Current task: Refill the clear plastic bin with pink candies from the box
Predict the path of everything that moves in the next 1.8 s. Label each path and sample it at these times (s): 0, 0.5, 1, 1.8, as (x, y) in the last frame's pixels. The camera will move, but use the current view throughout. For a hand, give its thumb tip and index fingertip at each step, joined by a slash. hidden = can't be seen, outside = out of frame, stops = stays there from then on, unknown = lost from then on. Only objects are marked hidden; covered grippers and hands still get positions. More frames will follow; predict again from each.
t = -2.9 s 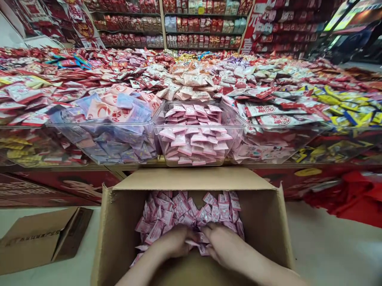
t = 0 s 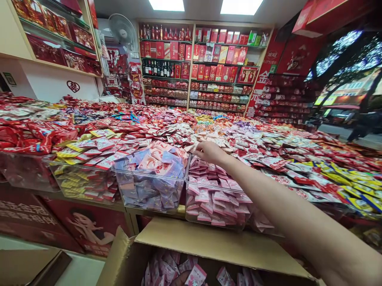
pink candy packet: hidden hidden (201, 281) (213, 280)
right hand: (196, 152)/(196, 154) (199, 153)/(200, 156) outside/(216, 272) (225, 284)/(228, 273)

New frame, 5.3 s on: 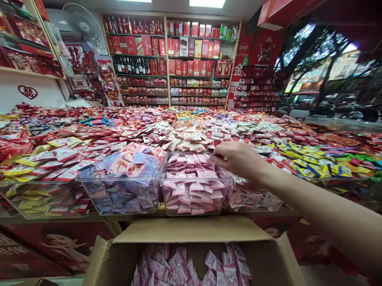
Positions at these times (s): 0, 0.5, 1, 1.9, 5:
pink candy packet: (215, 157) (212, 169) hidden hidden hidden
pink candy packet: hidden hidden outside (207, 267) (175, 164)
right hand: (216, 153)/(220, 157) (220, 176)/(222, 179) outside (212, 276)/(210, 258) (184, 193)/(169, 168)

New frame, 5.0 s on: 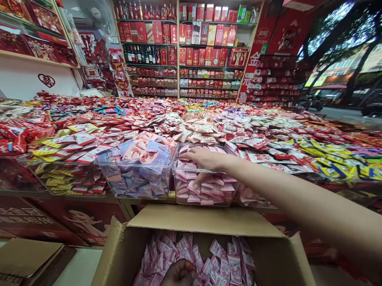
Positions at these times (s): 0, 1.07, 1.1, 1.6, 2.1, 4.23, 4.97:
pink candy packet: hidden hidden hidden outside (222, 254) hidden hidden
left hand: (197, 273)/(194, 272) (197, 276)/(192, 275) (197, 276)/(192, 275) (192, 259)/(193, 259) (210, 257)/(209, 259) unknown
right hand: (194, 183)/(180, 158) (195, 164)/(197, 166) (195, 164)/(198, 166) outside/(210, 278) (225, 262)/(223, 273) (222, 243)/(217, 236) (217, 271)/(210, 268)

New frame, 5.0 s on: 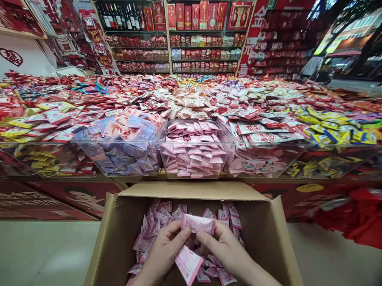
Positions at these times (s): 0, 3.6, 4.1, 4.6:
pink candy packet: (189, 265) (199, 235) (207, 226) (201, 255)
right hand: (199, 230)/(195, 228) (205, 248)/(200, 234) (209, 238)/(208, 227) (214, 250)/(206, 250)

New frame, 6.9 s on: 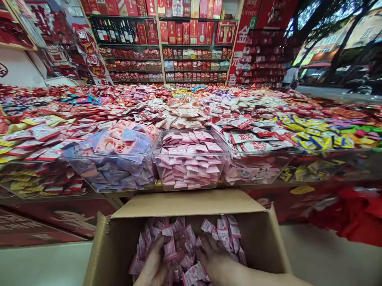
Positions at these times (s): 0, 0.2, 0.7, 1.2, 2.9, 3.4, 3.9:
pink candy packet: hidden hidden hidden (189, 241) (163, 132) (163, 147) hidden
pink candy packet: (169, 243) (168, 241) (169, 240) (169, 240) hidden hidden (155, 241)
right hand: outside/(195, 257) (204, 278)/(197, 263) (196, 268)/(192, 262) (193, 255)/(190, 235) (176, 142)/(166, 140) (160, 152)/(173, 156) (164, 201)/(163, 193)

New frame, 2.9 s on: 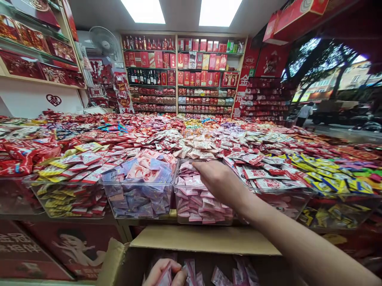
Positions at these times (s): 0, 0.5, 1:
pink candy packet: (191, 165) (185, 176) hidden
right hand: (202, 175)/(193, 172) (182, 181)/(193, 185) (193, 232)/(190, 224)

